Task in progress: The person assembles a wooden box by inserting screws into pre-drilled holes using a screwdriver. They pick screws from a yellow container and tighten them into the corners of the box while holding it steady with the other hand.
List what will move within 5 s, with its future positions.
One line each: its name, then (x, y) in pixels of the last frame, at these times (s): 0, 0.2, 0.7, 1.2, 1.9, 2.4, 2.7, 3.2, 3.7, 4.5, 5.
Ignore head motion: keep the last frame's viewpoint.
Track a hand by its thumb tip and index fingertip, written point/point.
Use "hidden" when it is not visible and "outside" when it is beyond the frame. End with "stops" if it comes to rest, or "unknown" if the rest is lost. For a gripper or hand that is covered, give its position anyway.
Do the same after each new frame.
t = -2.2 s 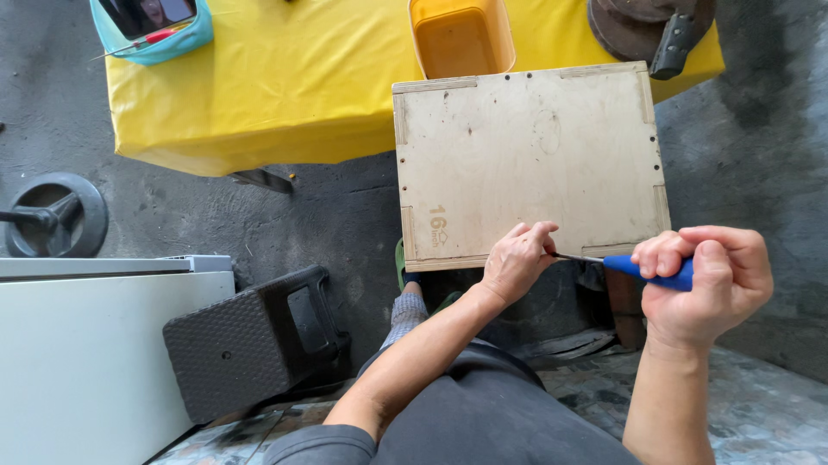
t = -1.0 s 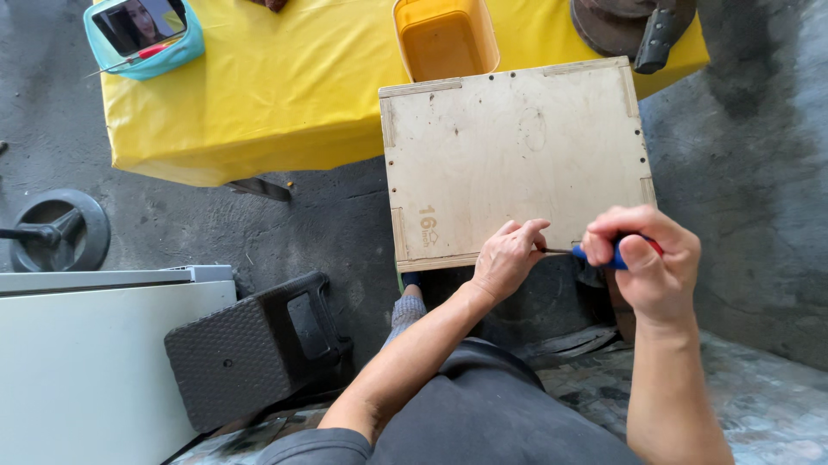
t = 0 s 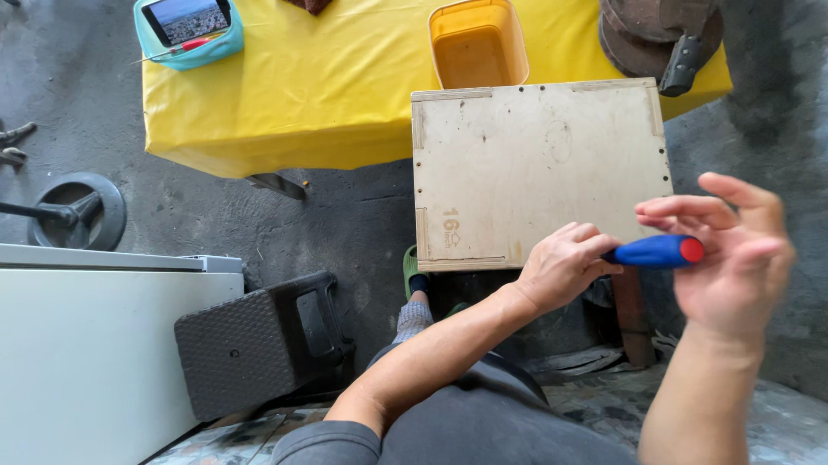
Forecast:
blue screwdriver with red cap: (631, 254) (639, 259) (631, 243) (627, 247) (616, 235) (613, 229) (617, 244) (617, 226) (619, 239) (618, 233) (619, 231)
left hand: (619, 270)/(617, 249) (615, 274)/(621, 250) (591, 259)/(590, 224) (619, 259)/(601, 238) (477, 206)/(475, 201) (479, 206)/(476, 200) (479, 205)/(477, 198) (480, 203)/(477, 194) stops
right hand: (754, 251)/(693, 199) (710, 222)/(660, 195) (720, 182)/(707, 192) (651, 223)/(641, 197) (661, 220)/(640, 218) (641, 223)/(622, 220) (669, 200)/(647, 211) (639, 228)/(604, 204) (685, 195)/(662, 204) (682, 188)/(661, 202) (650, 230)/(615, 203)

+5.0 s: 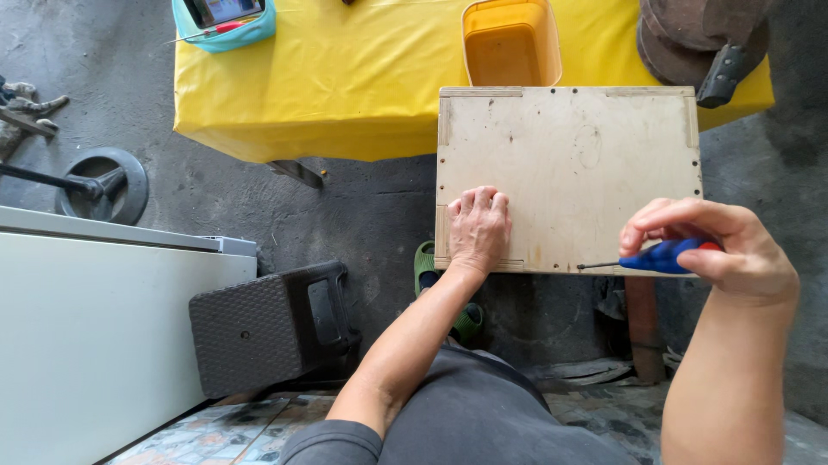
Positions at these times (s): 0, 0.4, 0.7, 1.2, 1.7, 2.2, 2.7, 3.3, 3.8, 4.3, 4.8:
blue screwdriver with red cap: (648, 260) (647, 254) (643, 259) (629, 257) (634, 259) (631, 252) (635, 259) (631, 255) (632, 257) (636, 260) (642, 257)
right hand: (682, 262)/(647, 230) (718, 206)/(695, 210) (686, 221)/(674, 217) (648, 245)/(628, 240) (663, 218)/(655, 216) (645, 220)/(641, 222) (642, 263)/(618, 233) (665, 217)/(658, 219) (646, 263)/(613, 238) (689, 220)/(682, 222) (670, 265)/(625, 231)

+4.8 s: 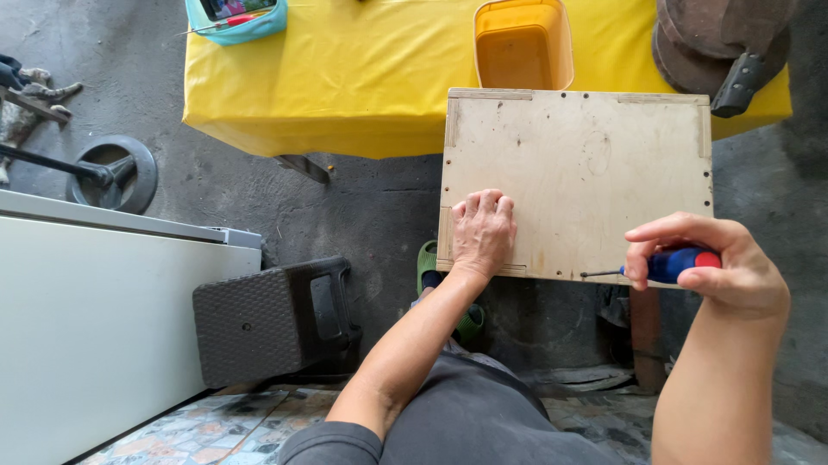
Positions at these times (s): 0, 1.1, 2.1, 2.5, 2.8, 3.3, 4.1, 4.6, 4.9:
blue screwdriver with red cap: (652, 267) (652, 270) (647, 261) (644, 263) (648, 267) (638, 261) (635, 253) (640, 252) (645, 256)
right hand: (680, 277)/(635, 241) (683, 266)/(642, 243) (671, 263)/(657, 258) (696, 218)/(688, 220) (677, 274)/(631, 235) (669, 225)/(673, 221) (659, 225)/(648, 226) (663, 227)/(650, 226) (649, 262)/(632, 236)

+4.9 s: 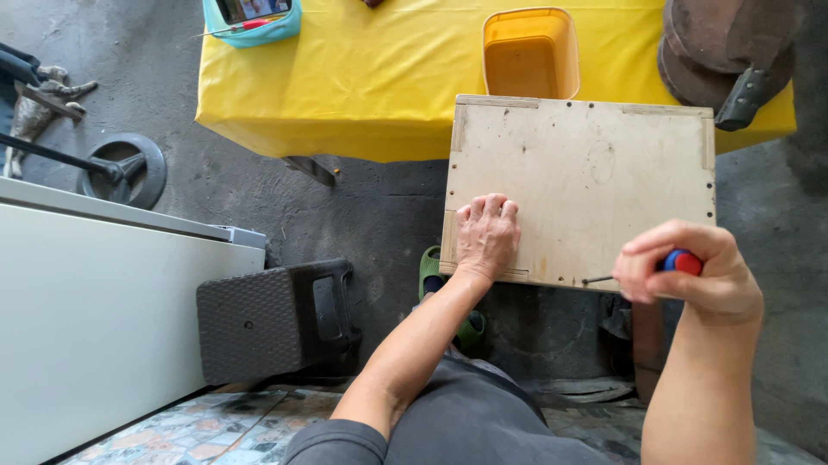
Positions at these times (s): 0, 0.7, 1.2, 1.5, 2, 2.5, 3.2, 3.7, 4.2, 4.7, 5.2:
blue screwdriver with red cap: (647, 269) (643, 267) (633, 264) (640, 268) (639, 272) (641, 274) (641, 288) (633, 277) (636, 272) (645, 287) (631, 273)
right hand: (651, 275)/(634, 249) (668, 226)/(669, 230) (654, 236)/(646, 234) (696, 227)/(687, 236) (649, 270)/(638, 256) (659, 246)/(659, 235) (649, 285)/(620, 278) (687, 232)/(669, 234) (653, 252)/(642, 252) (651, 288)/(631, 253) (677, 238)/(661, 235)

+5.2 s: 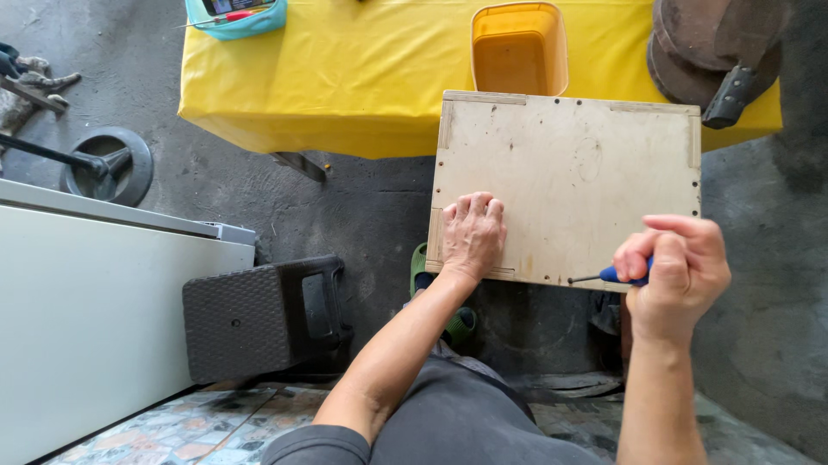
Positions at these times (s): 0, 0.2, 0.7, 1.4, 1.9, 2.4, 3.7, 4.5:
blue screwdriver with red cap: (621, 273) (619, 271) (621, 273) (638, 279) (625, 278) (633, 272) (618, 274) (675, 259)
small dark screw: (571, 280) (569, 280) (566, 274) (571, 281) (569, 280) (571, 278) (571, 285) (554, 297)
right hand: (666, 238)/(651, 235) (660, 233)/(645, 233) (671, 281)/(634, 265) (655, 291)/(636, 256) (655, 243)/(663, 240) (644, 279)/(638, 270) (626, 245)/(627, 243) (775, 241)/(754, 246)

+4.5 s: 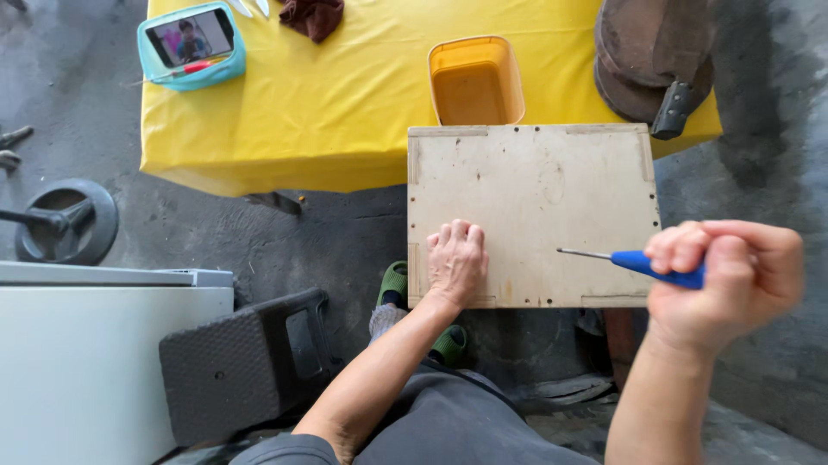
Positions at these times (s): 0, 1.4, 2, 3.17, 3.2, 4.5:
blue screwdriver with red cap: (642, 262) (558, 238) (625, 303) (643, 333) (642, 332) (604, 313)
left hand: (481, 249)/(478, 237) (463, 171)/(464, 172) (509, 300)/(514, 296) (510, 309)/(517, 305) (510, 309)/(518, 305) (529, 298)/(531, 275)
right hand: (725, 239)/(708, 245) (607, 225)/(597, 225) (709, 290)/(692, 296) (715, 311)/(697, 321) (715, 310)/(698, 320) (663, 288)/(646, 294)

